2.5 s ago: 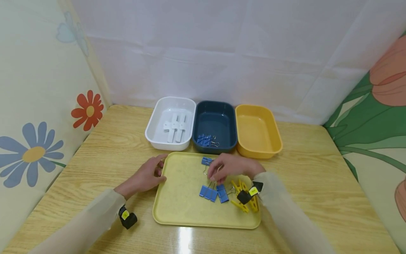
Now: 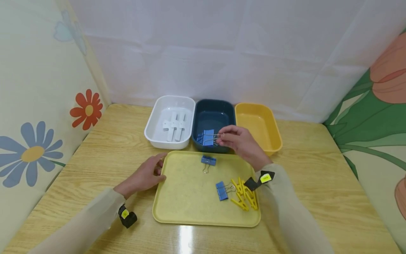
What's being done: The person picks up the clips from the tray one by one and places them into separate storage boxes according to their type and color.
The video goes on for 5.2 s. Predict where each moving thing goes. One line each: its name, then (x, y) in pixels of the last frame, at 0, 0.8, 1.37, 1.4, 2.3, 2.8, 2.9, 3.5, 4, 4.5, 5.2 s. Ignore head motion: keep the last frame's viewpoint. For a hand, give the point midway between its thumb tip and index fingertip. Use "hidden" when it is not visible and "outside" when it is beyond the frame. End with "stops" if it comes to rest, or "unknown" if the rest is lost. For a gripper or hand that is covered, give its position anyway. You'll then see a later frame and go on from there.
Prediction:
blue binder clip: (209, 138) (208, 125) (205, 124) (205, 123) (203, 124) stops
right hand: (213, 134) (211, 120) (207, 119) (207, 119) (203, 120) (202, 121) (202, 122) (203, 121) (208, 119) (211, 118) (214, 120)

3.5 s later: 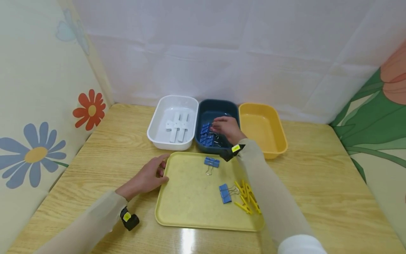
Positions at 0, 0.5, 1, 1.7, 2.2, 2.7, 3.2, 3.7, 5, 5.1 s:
right hand: (206, 122) (212, 120) (214, 119) (217, 121) (220, 126) (219, 132) (220, 138) (223, 143) (222, 182) (221, 185)

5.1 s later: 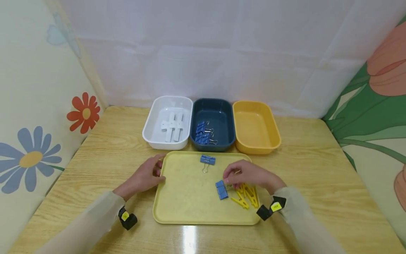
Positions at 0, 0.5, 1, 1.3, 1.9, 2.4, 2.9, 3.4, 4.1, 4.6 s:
blue binder clip: (222, 190) (221, 189) (220, 190) (220, 186) (218, 172) (218, 158) (219, 143) (217, 135) (216, 127) (214, 127)
right hand: (217, 181) (217, 186) (216, 182) (216, 177) (216, 162) (217, 149) (220, 137) (216, 129) (214, 123) (211, 122)

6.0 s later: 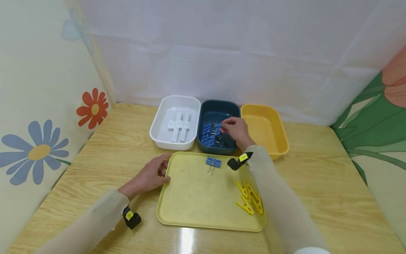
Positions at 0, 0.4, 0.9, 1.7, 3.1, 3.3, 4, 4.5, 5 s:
right hand: (215, 123) (216, 123) (213, 125) (214, 124) (219, 127) (219, 128) (218, 135) (216, 141) (210, 151)

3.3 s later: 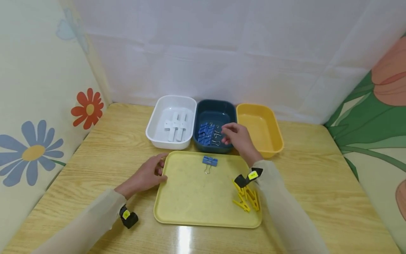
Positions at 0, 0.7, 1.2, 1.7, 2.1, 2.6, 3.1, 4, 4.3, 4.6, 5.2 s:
blue binder clip: (210, 162) (210, 162) (210, 162) (210, 162) (208, 160) (204, 166) (204, 165) (205, 164) (206, 162) (206, 158) (208, 149)
right hand: (215, 128) (214, 134) (213, 140) (206, 150) (201, 159) (200, 164) (202, 161) (205, 157) (207, 155) (207, 152) (210, 144)

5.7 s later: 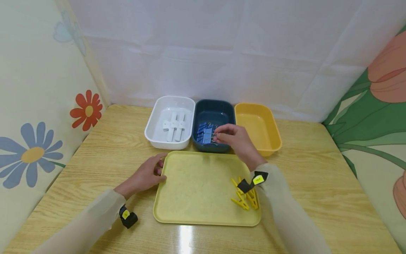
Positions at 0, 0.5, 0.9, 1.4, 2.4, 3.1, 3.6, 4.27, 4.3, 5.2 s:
blue binder clip: (207, 136) (209, 126) (210, 121) (210, 118) (212, 115) (210, 116) (210, 118) (210, 121) stops
right hand: (209, 133) (211, 124) (211, 120) (210, 117) (211, 113) (208, 113) (207, 116) (210, 116) (211, 115) (216, 114)

